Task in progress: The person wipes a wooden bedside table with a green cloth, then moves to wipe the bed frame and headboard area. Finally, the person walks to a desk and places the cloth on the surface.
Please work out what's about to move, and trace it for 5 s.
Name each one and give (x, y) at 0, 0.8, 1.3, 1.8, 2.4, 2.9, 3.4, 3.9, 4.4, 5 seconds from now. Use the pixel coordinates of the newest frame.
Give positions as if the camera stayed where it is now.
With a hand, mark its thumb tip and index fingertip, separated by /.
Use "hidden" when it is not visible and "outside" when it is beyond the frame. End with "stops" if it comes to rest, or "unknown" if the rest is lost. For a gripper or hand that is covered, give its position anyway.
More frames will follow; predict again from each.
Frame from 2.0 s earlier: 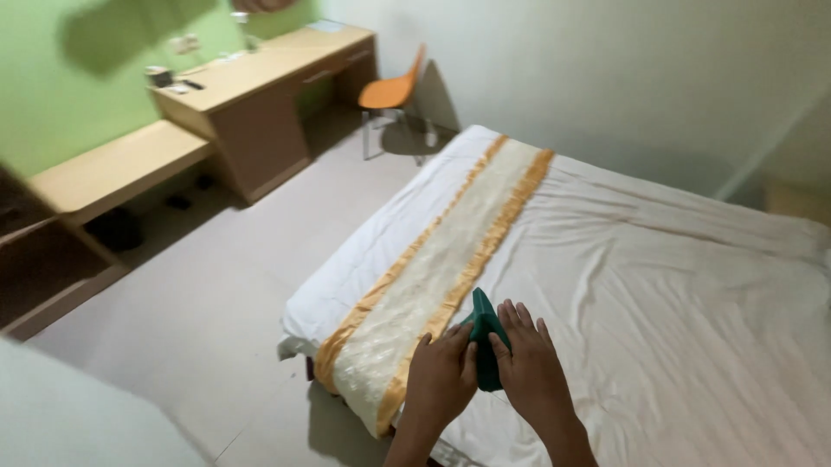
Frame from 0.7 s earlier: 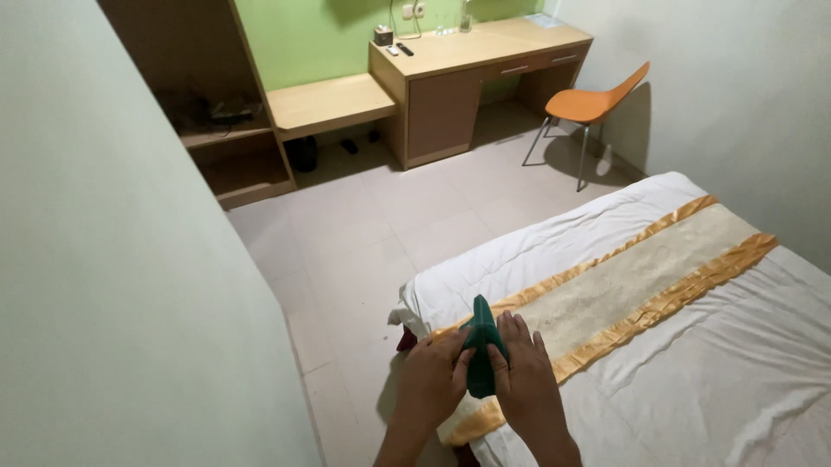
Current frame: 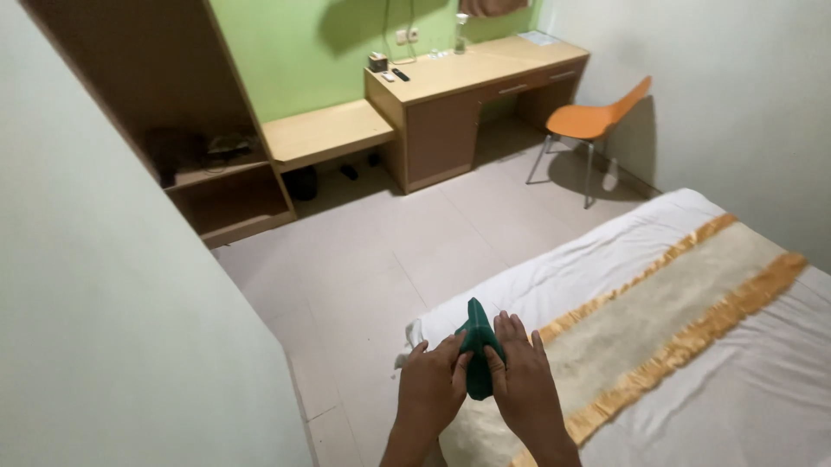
green checked cloth: (478, 346) (448, 273) (420, 232) (430, 200) (433, 178) (431, 166) (446, 162) (453, 155) (443, 124) (460, 111)
left hand: (464, 356)/(465, 336) (435, 278)/(440, 264) (406, 233)/(413, 223) (417, 200)/(424, 193) (423, 177)/(430, 171) (420, 162)/(431, 159) (434, 157)/(445, 154) (442, 152)/(452, 150) (434, 129)/(444, 123) (455, 113)/(464, 107)
right hand: (490, 349)/(498, 320) (458, 273)/(469, 254) (427, 233)/(442, 221) (438, 200)/(453, 189) (438, 177)/(456, 171) (432, 166)/(454, 166) (447, 162)/(469, 162) (453, 157)/(475, 155) (442, 128)/(451, 122) (461, 115)/(472, 108)

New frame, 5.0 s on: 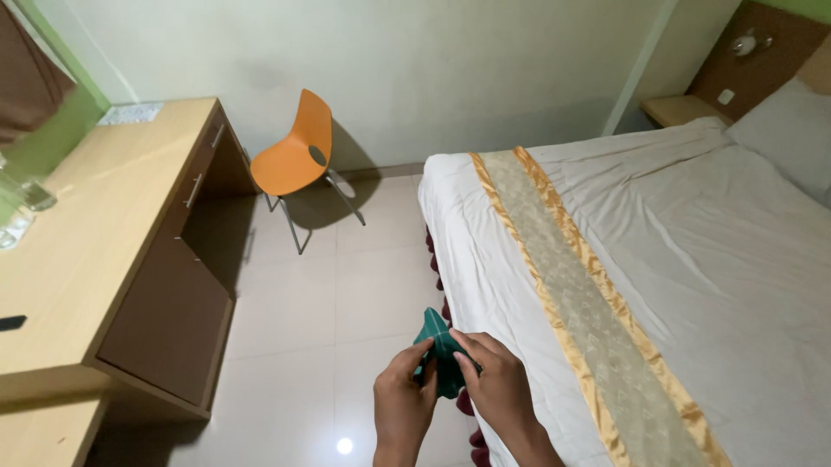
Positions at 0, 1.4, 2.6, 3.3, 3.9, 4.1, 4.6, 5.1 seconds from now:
green checked cloth: (441, 350) (395, 246) (392, 175) (394, 145) (391, 130) (390, 125) (390, 102) (386, 91)
left hand: (434, 361)/(429, 338) (390, 253)/(389, 238) (387, 179)/(387, 169) (390, 148)/(390, 139) (387, 134)/(386, 126) (387, 128)/(386, 120) (385, 105)/(387, 98) (382, 93)/(384, 86)
right hand: (457, 355)/(453, 328) (408, 253)/(409, 234) (403, 180)/(402, 165) (404, 151)/(405, 139) (401, 133)/(399, 122) (400, 129)/(399, 119) (398, 107)/(399, 96) (394, 95)/(394, 85)

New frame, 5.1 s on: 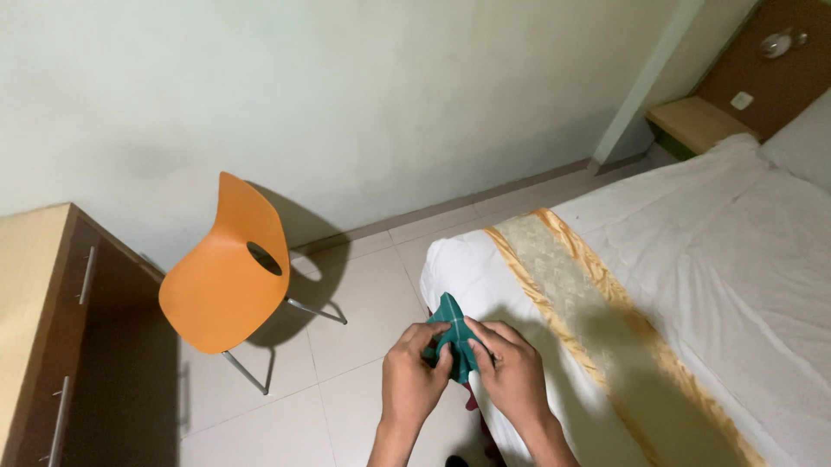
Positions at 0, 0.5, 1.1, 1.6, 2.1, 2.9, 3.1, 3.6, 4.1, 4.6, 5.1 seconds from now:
green checked cloth: (453, 335) (442, 267) (398, 211) (417, 187) (438, 157) (422, 111) (425, 108) (452, 95) (466, 82) (462, 66) (492, 66)
left hand: (448, 346)/(446, 326) (441, 278)/(438, 260) (391, 219)/(392, 202) (410, 192)/(414, 177) (431, 163)/(433, 149) (414, 112)/(421, 103) (418, 107)/(425, 100) (444, 93)/(452, 86) (460, 83)/(468, 77) (457, 69)/(466, 60) (486, 70)/(495, 61)
right hand: (472, 343)/(467, 316) (460, 272)/(453, 250) (413, 218)/(412, 199) (430, 195)/(431, 178) (449, 163)/(450, 147) (432, 118)/(435, 103) (435, 117)/(438, 105) (462, 103)/(466, 92) (471, 89)/(479, 75) (464, 71)/(473, 62) (493, 71)/(503, 63)

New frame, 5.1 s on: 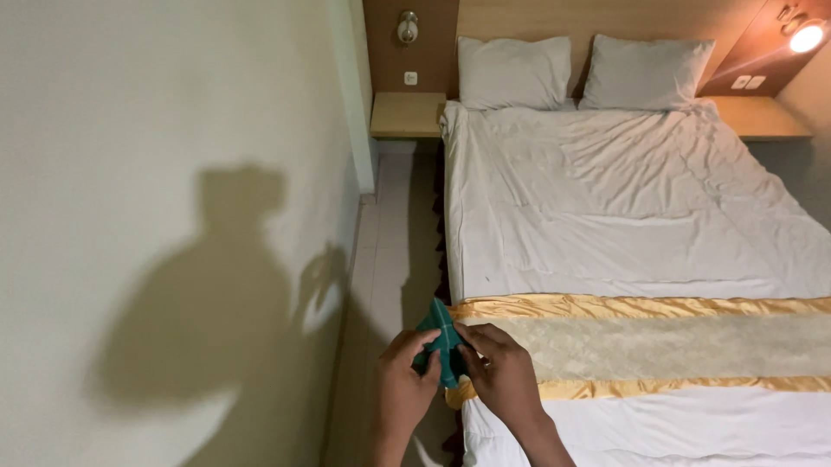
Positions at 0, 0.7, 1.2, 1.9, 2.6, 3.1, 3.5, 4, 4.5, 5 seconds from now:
green checked cloth: (443, 341) (404, 269) (391, 244) (384, 179) (407, 136) (425, 118) (403, 93) (394, 74) (420, 69) (415, 48)
left hand: (437, 352)/(435, 329) (398, 278)/(400, 257) (385, 250)/(390, 233) (379, 185)/(379, 170) (401, 140)/(405, 128) (421, 122)/(424, 111) (400, 99)/(400, 87) (389, 75)/(390, 65) (417, 72)/(421, 65) (410, 52)/(412, 44)
right hand: (462, 349)/(456, 324) (420, 280)/(417, 255) (403, 254)/(406, 233) (399, 185)/(394, 167) (417, 143)/(418, 127) (434, 123)/(436, 109) (413, 95)/(412, 85) (402, 79)/(402, 68) (427, 70)/(429, 61) (423, 51)/(422, 42)

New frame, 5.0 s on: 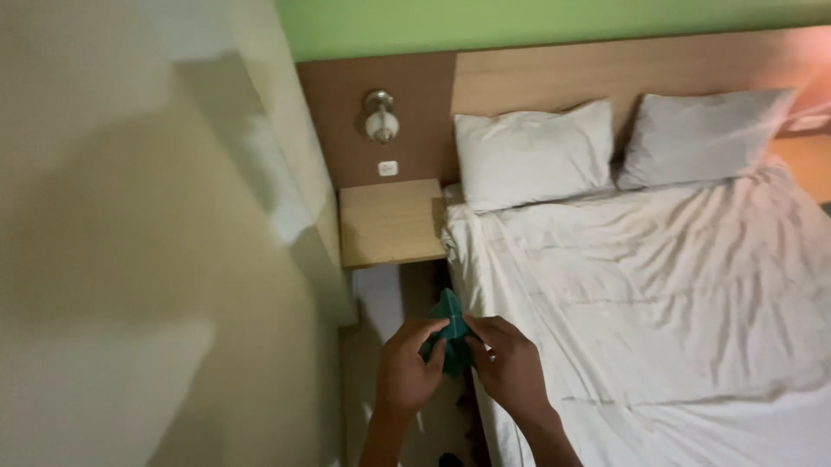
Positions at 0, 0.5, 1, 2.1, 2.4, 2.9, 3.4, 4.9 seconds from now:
green checked cloth: (451, 331) (421, 284) (421, 227) (411, 170) (398, 164) (407, 188) (412, 206) (403, 229)
left hand: (443, 341)/(444, 319) (415, 294)/(415, 273) (415, 232)/(419, 215) (407, 176)/(406, 166) (395, 170)/(395, 161) (404, 194)/(406, 188) (409, 211)/(412, 205) (394, 234)/(390, 224)
right hand: (471, 339)/(465, 315) (440, 290)/(433, 268) (437, 237)/(436, 219) (426, 171)/(421, 160) (412, 166)/(408, 158) (420, 194)/(417, 184) (424, 213)/(421, 203) (424, 233)/(428, 220)

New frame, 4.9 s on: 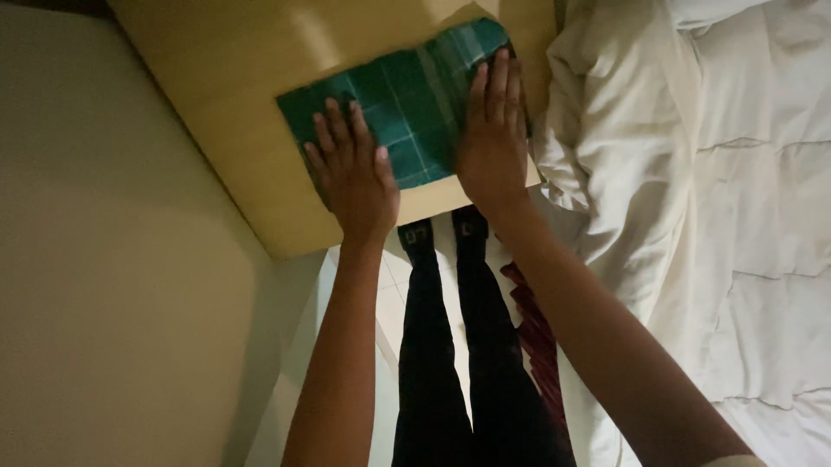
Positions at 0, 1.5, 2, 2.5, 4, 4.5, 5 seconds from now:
green checked cloth: (403, 117) (411, 127) (411, 144) (400, 139) (357, 158) (354, 185) (326, 161)
left hand: (378, 147)/(353, 104) (402, 154)/(371, 103) (399, 172)/(367, 124) (392, 165)/(360, 115) (349, 178)/(305, 132) (348, 205)/(304, 165) (324, 182)/(276, 138)
right hand: (472, 119)/(486, 65) (432, 133)/(472, 58) (429, 150)/(465, 78) (417, 140)/(456, 70) (372, 155)/(396, 85) (370, 184)/(389, 118) (341, 161)/(354, 87)

